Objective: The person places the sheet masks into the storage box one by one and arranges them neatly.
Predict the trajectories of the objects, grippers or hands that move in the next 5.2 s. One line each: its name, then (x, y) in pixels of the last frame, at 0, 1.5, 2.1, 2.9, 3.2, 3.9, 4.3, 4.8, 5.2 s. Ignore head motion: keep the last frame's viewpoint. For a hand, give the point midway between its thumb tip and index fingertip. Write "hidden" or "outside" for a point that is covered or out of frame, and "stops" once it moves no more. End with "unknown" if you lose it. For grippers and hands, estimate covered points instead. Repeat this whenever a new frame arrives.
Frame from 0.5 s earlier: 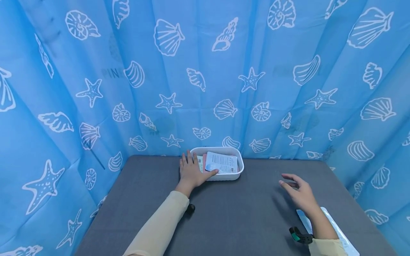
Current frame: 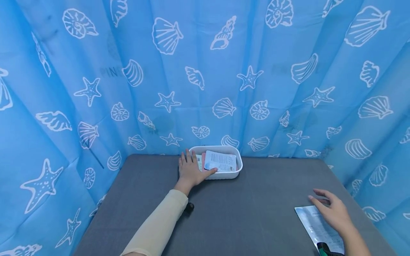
light blue sheet mask packet: (320, 230) (323, 231) (321, 230) (317, 229) (315, 228) (301, 225) (288, 222) (274, 213) (265, 207)
right hand: (316, 192) (323, 211) (319, 212) (312, 211) (310, 211) (292, 205) (279, 202) (267, 192) (261, 186)

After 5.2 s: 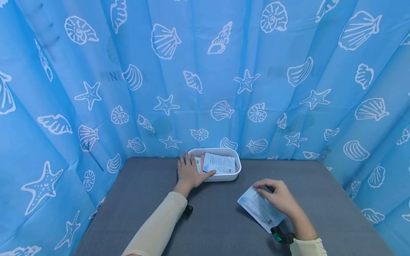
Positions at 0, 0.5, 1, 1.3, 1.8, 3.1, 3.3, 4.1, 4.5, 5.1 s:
light blue sheet mask packet: (261, 208) (253, 190) (249, 180) (246, 175) (244, 167) (231, 163) (229, 164) (225, 164) stops
right hand: (259, 188) (256, 174) (257, 168) (256, 163) (256, 154) (251, 166) (246, 167) (240, 167) (244, 172) (240, 177)

